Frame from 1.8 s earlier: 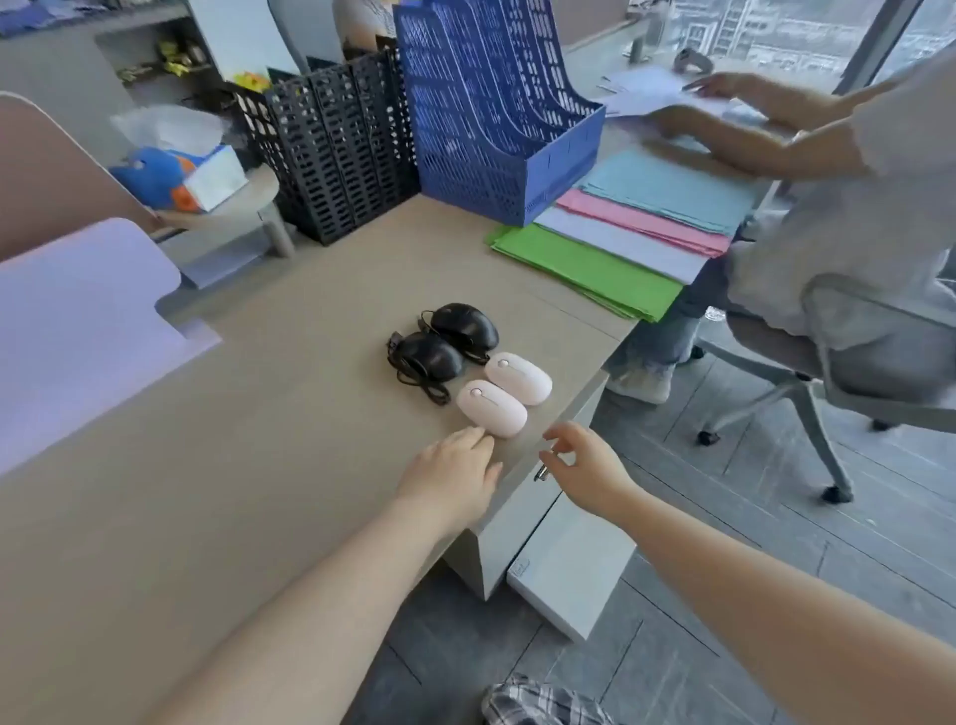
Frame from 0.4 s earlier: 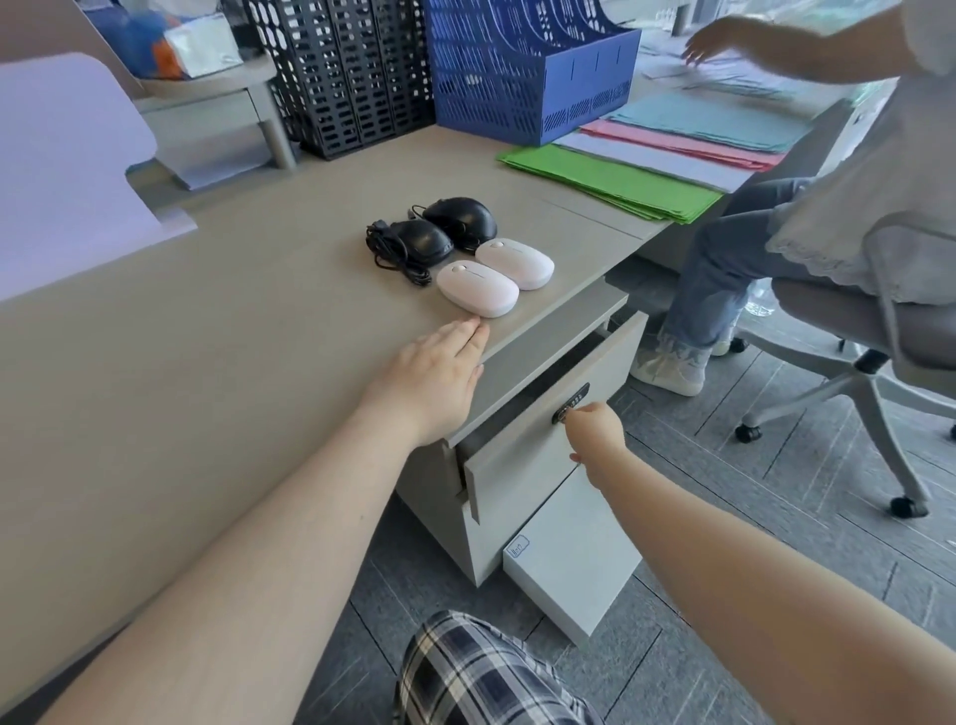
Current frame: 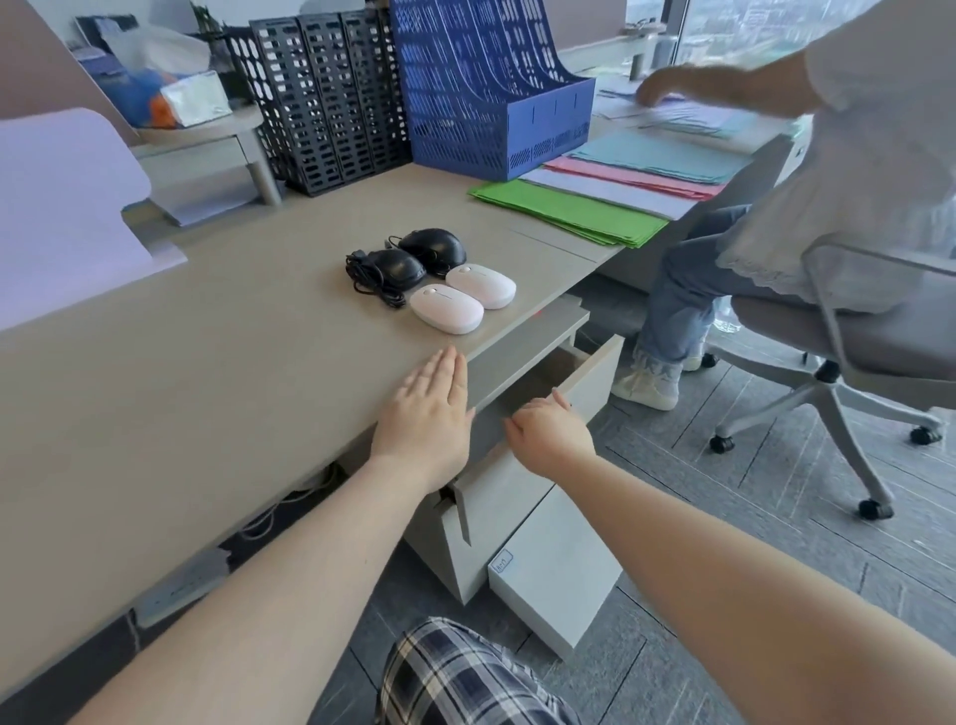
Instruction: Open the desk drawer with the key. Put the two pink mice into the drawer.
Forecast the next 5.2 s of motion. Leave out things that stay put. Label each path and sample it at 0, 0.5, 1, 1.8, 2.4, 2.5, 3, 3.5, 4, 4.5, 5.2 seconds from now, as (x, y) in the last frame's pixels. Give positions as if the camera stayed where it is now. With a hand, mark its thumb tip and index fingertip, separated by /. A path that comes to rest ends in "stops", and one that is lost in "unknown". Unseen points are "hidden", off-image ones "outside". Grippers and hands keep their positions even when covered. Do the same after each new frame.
beige desk drawer: (538, 433) (563, 461) (582, 480) (584, 496) stops
pink wireless mouse: (445, 308) (445, 308) (445, 308) (445, 308) (448, 306) (449, 307) (504, 333) (551, 449) (553, 464) (553, 460) (536, 457)
pink wireless mouse: (481, 286) (481, 286) (481, 286) (481, 286) (471, 278) (475, 280) (538, 304) (578, 416) (565, 430) (565, 434) (569, 439)
left hand: (470, 401)/(454, 346) (462, 406)/(450, 353) (459, 411)/(445, 358) (457, 347)/(423, 291) (484, 321)/(423, 281) (486, 320)/(426, 280) (545, 352)/(469, 289) (588, 466)/(522, 406) (570, 474)/(518, 420) (578, 471)/(525, 418) (452, 296)/(421, 261)
right hand: (513, 413)/(521, 442) (600, 468)/(623, 496) (653, 497)/(678, 530) (559, 389)/(582, 414) (459, 282)/(489, 252) (462, 286)/(491, 257) (527, 302)/(558, 298) (579, 416)/(599, 406) (557, 439)/(577, 412) (576, 418)/(585, 408) (524, 297)/(525, 282)

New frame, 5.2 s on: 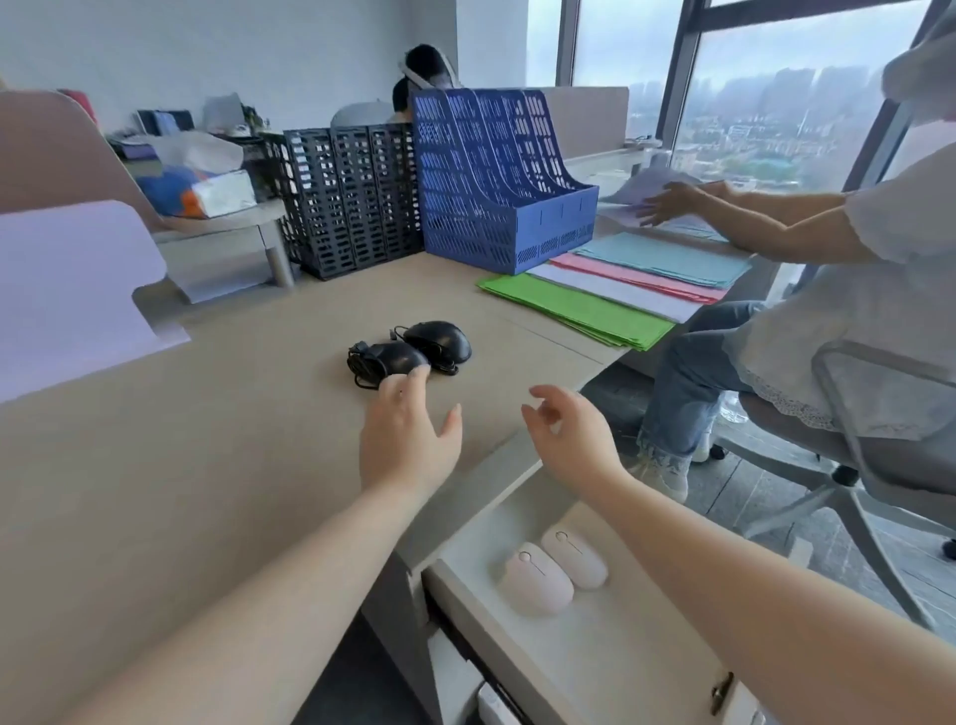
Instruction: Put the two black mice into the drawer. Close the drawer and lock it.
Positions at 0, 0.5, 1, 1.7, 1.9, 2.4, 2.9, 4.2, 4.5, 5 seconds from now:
beige desk drawer: (597, 620) (597, 620) (597, 620) (597, 620) (597, 620) (597, 620) (597, 620) (597, 620) (592, 623) (552, 584)
black wired mouse: (390, 360) (394, 363) (399, 362) (441, 408) (483, 438) (598, 583) (612, 634) (630, 682) stops
black wired mouse: (436, 344) (438, 339) (434, 335) (481, 375) (521, 400) (636, 543) (632, 595) (652, 623) stops
left hand: (454, 403)/(424, 364) (429, 383)/(361, 341) (424, 377)/(387, 339) (473, 439)/(439, 379) (514, 470)/(477, 404) (641, 617)/(582, 529) (634, 655)/(595, 621) (611, 609)/(585, 585) (600, 511)/(577, 469) (498, 429)/(463, 398)
right hand: (528, 405)/(530, 387) (431, 341)/(462, 320) (422, 346)/(450, 340) (468, 385)/(490, 366) (508, 413)/(532, 390) (623, 555)/(629, 548) (619, 608)/(645, 584) (682, 575)/(676, 566) (743, 603)/(781, 555) (666, 531)/(684, 527)

